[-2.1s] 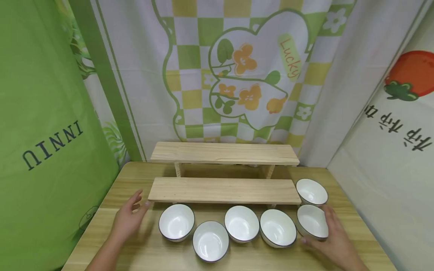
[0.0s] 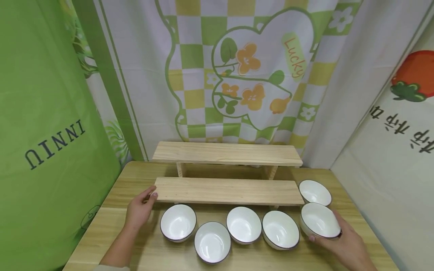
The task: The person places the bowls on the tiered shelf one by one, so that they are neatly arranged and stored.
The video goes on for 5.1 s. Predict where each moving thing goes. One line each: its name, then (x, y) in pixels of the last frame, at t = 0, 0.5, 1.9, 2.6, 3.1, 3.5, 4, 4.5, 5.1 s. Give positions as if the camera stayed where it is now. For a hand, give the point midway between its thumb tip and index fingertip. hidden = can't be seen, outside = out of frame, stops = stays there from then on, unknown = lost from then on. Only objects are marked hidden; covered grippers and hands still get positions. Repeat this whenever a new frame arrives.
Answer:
white bowl with dark rim: (320, 222) (319, 216) (296, 196) (281, 188) (268, 181) (260, 179) (247, 173) (237, 168) (226, 162)
right hand: (322, 219) (323, 214) (301, 195) (286, 186) (274, 180) (265, 177) (253, 172) (243, 167) (232, 161)

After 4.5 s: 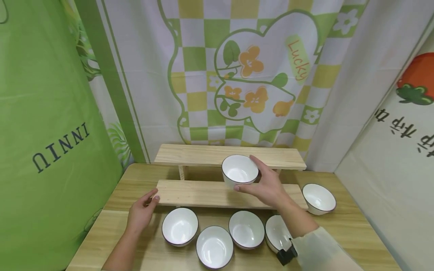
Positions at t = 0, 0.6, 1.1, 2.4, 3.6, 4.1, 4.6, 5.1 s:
white bowl with dark rim: (240, 171) (228, 165) (219, 160) (201, 153) (196, 149) stops
right hand: (245, 170) (234, 164) (224, 159) (205, 153) (205, 147) (211, 152) (219, 155) (230, 163)

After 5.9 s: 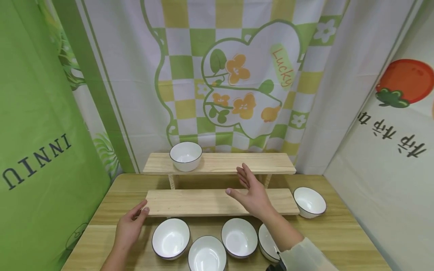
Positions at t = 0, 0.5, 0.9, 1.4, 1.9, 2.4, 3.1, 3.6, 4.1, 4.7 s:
right hand: (238, 175) (246, 178) (254, 180) (262, 184) (272, 186) (281, 190) (298, 194) (307, 197) (312, 199) (315, 201)

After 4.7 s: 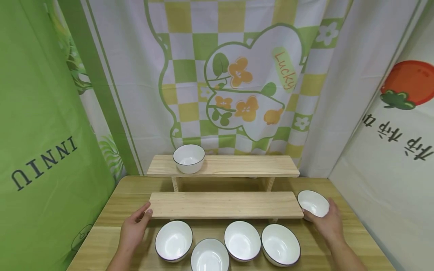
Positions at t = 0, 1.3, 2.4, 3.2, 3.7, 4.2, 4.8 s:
white bowl with dark rim: (313, 205) (317, 204) (320, 194) (311, 185) (297, 182) (282, 178) (265, 172)
right hand: (319, 204) (321, 203) (327, 192) (318, 183) (304, 179) (289, 176) (271, 171)

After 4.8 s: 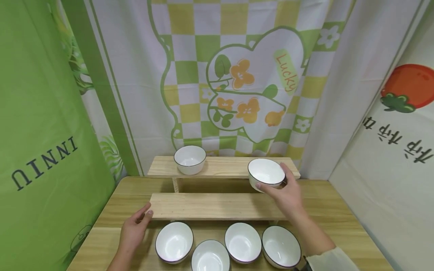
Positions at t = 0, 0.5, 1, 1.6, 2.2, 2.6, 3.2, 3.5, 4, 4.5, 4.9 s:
white bowl with dark rim: (266, 174) (254, 169) (243, 164) (234, 159) stops
right hand: (273, 173) (260, 168) (249, 163) (241, 158) (239, 157) (243, 159) (250, 164) (253, 167) (260, 173) (266, 184) (272, 192)

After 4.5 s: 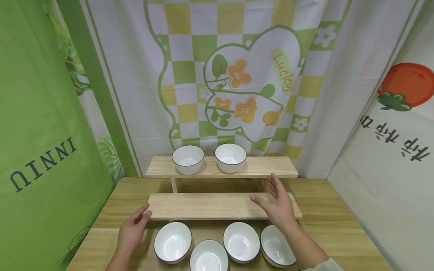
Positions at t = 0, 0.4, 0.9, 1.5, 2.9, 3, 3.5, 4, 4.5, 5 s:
white bowl with dark rim: (277, 246) (277, 246) (277, 246) (277, 246) (280, 246) (280, 246) (283, 246) (289, 239) (292, 226) (289, 212)
right hand: (264, 183) (270, 191) (275, 205) (280, 224) (284, 245) (284, 245) (286, 245) (291, 236) (293, 224) (292, 208)

